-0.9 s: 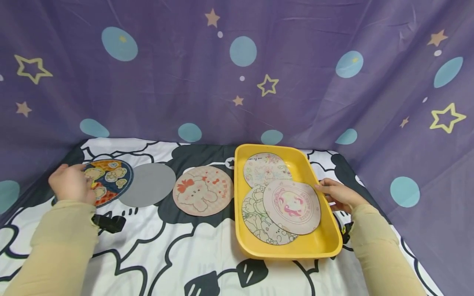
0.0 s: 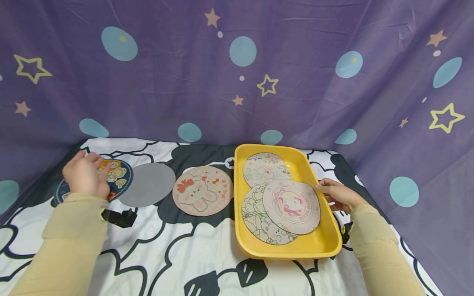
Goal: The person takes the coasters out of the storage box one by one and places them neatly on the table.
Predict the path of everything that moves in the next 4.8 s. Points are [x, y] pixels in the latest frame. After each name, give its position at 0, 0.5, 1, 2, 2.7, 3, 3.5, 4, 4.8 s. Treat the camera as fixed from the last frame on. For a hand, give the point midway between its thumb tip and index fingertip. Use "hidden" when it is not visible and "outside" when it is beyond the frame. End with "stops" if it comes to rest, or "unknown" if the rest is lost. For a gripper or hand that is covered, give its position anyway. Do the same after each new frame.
left hand: [86, 151] [96, 143] [102, 140] [137, 138] [161, 137] [170, 138] [183, 139] [194, 142] [217, 144]

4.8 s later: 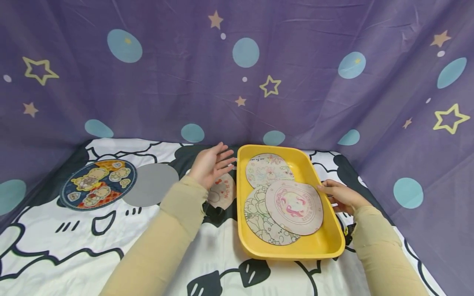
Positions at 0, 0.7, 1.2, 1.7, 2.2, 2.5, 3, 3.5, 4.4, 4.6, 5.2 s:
pink unicorn coaster: [294, 207] [294, 207] [294, 207] [294, 207] [294, 207] [294, 207] [295, 207] [294, 206] [287, 202] [286, 200] [284, 188]
left hand: [219, 144] [242, 153] [256, 163] [262, 170] [259, 173] [257, 176] [260, 181] [267, 190] [264, 191] [263, 187] [265, 179]

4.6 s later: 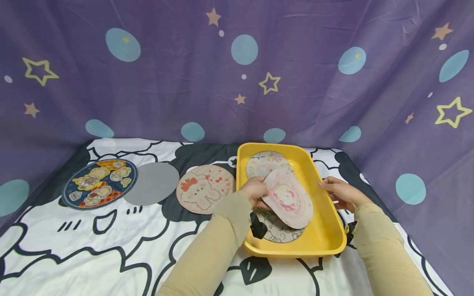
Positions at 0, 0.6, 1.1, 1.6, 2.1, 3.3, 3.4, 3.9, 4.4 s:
pink unicorn coaster: [287, 198] [285, 185] [287, 175] [283, 164] [270, 162] [249, 165] [247, 165] [236, 167] [228, 172]
left hand: [264, 185] [266, 177] [268, 169] [264, 159] [250, 158] [225, 159] [224, 159] [212, 161] [203, 164]

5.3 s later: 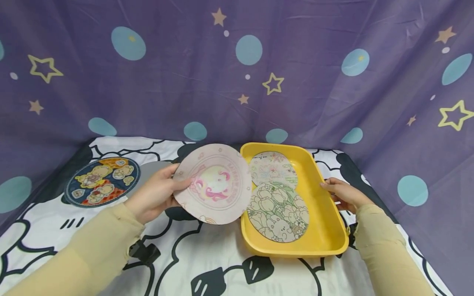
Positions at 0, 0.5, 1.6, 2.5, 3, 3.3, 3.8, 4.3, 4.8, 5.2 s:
pink unicorn coaster: [213, 183] [202, 186] [196, 211] [204, 235] [204, 241] stops
left hand: [189, 171] [177, 174] [174, 195] [186, 214] [186, 218] [184, 220] [179, 209] [182, 203] [188, 197] [195, 189]

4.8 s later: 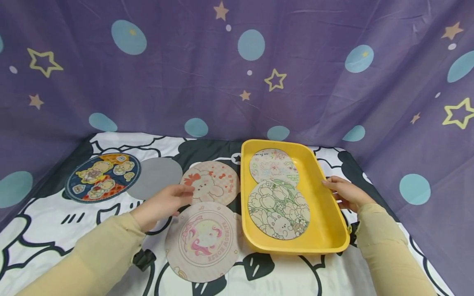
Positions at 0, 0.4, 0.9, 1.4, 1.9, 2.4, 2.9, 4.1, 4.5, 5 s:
left hand: [188, 194] [195, 186] [202, 176] [209, 167] [225, 159] [241, 154] [249, 152] [264, 172] [262, 172] [263, 177]

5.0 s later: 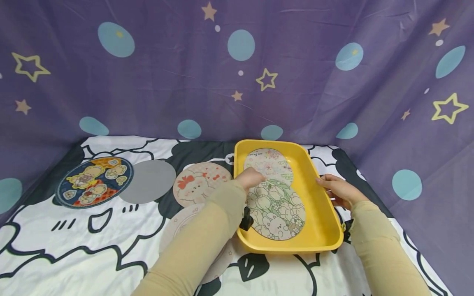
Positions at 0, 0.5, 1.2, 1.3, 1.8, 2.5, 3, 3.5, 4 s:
green tulip and bunny coaster: [275, 209] [277, 209] [279, 208] [279, 207] [281, 202] [273, 189] [268, 185] [257, 184] [237, 184]
left hand: [256, 177] [260, 183] [268, 184] [268, 184] [270, 178] [254, 167] [246, 164] [231, 163] [212, 166]

